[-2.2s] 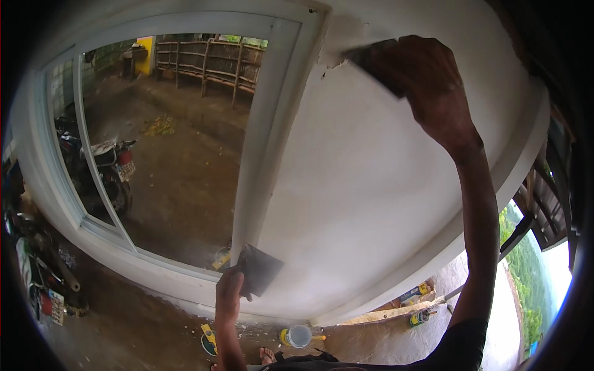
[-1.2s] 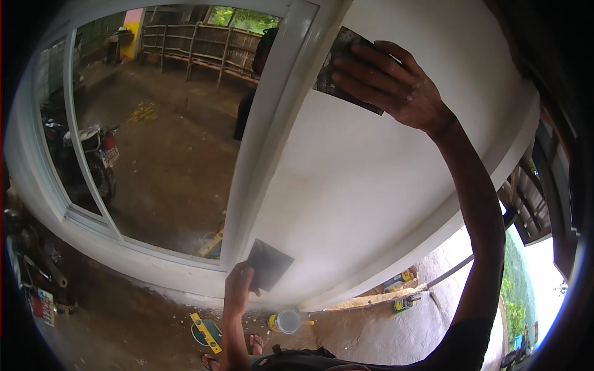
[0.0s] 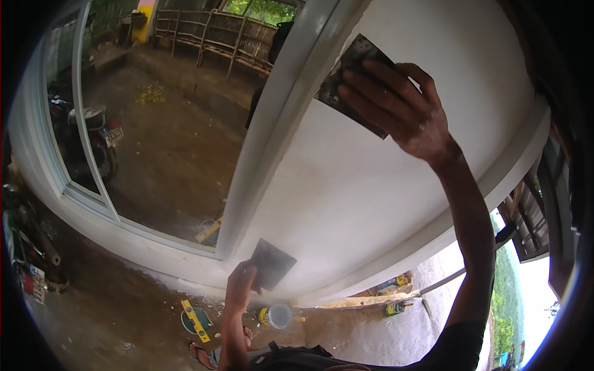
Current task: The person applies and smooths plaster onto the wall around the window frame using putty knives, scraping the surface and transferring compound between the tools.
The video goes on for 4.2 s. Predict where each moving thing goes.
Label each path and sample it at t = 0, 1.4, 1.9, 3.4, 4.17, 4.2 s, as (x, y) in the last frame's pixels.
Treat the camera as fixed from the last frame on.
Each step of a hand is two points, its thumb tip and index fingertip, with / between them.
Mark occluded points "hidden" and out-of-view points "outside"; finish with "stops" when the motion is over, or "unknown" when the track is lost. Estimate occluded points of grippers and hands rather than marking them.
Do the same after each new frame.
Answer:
dark metal putty scraper: (360, 85) (361, 82) (323, 147) (349, 275) (319, 288) (320, 288)
gray metal putty scraper: (272, 264) (274, 269) (274, 270) (303, 268) (261, 275) (260, 275)
left hand: (254, 268)/(258, 262) (256, 271)/(261, 266) (255, 273)/(260, 268) (300, 272)/(299, 260) (250, 285)/(235, 272) (250, 285)/(235, 272)
right hand: (375, 106)/(348, 87) (376, 106)/(363, 72) (338, 150)/(323, 120) (361, 287)/(349, 283) (330, 283)/(326, 281) (331, 283)/(326, 281)

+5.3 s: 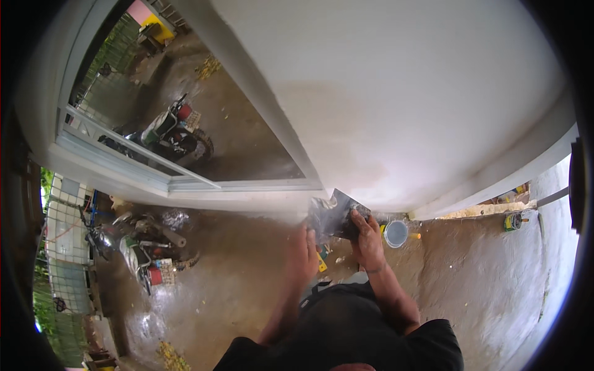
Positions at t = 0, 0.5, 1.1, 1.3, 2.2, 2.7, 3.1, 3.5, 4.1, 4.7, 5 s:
dark metal putty scraper: (349, 213) (305, 18) (280, 10) (299, 88) (314, 9) outside (309, 109) (328, 98) (314, 121) (303, 113) (282, 51)
gray metal putty scraper: (323, 219) (306, 218) (317, 216) (316, 213) (318, 215) (329, 216) (325, 214) (332, 220) (331, 220) (321, 219) (319, 219)
left hand: (311, 233)/(307, 221) (290, 227)/(292, 214) (306, 232)/(305, 213) (306, 229)/(304, 209) (299, 214)/(306, 204) (314, 223)/(318, 210) (315, 227)/(313, 208) (321, 236)/(320, 215) (316, 231)/(317, 214) (305, 223)/(312, 213) (302, 218)/(311, 211)
right hand: (354, 212)/(348, 209) (345, 43)/(289, 3) (328, 41)/(270, 3) (330, 99)/(283, 64) (353, 37)/outside unknown

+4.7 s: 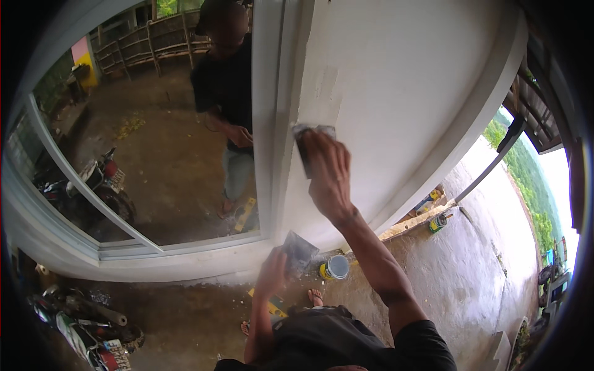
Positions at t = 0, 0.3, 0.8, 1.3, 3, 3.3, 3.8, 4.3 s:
dark metal putty scraper: (311, 147) (313, 97) (338, 57) (316, 181) (325, 176) (358, 90) (382, 107) (342, 123)
gray metal putty scraper: (298, 252) (296, 253) (300, 253) (292, 254) (287, 259) (293, 258) (294, 254) (305, 251)
right hand: (319, 155)/(306, 126) (321, 118)/(309, 88) (352, 83)/(340, 50) (320, 191)/(312, 168) (331, 192)/(324, 169) (363, 109)/(358, 78) (374, 130)/(377, 99) (342, 146)/(340, 119)

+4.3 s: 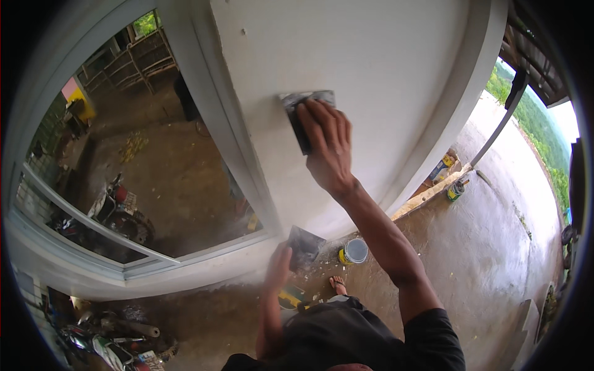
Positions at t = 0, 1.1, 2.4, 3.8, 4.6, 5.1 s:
dark metal putty scraper: (306, 116) (286, 134) (338, 207) outside (332, 281) (324, 289)
gray metal putty scraper: (304, 248) (302, 250) (301, 242) (285, 253) (241, 296) (247, 309)
left hand: (289, 248)/(294, 245) (288, 250)/(296, 246) (292, 244)/(290, 237) (268, 260)/(275, 250) (231, 299)/(232, 288) (236, 312)/(240, 300)
right hand: (312, 140)/(300, 113) (298, 152)/(285, 125) (351, 217)/(345, 209) outside (339, 282)/(334, 272) (332, 302)/(330, 288)

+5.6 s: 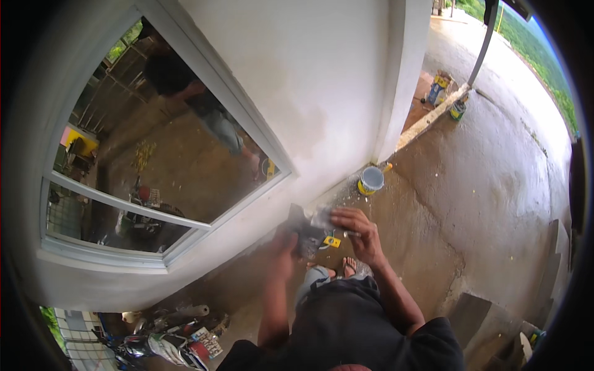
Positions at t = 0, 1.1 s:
dark metal putty scraper: (325, 219) (354, 227)
gray metal putty scraper: (304, 234) (332, 233)
left hand: (294, 233)/(294, 222) (314, 249)/(310, 234)
right hand: (346, 229)/(335, 220) (359, 220)/(353, 218)

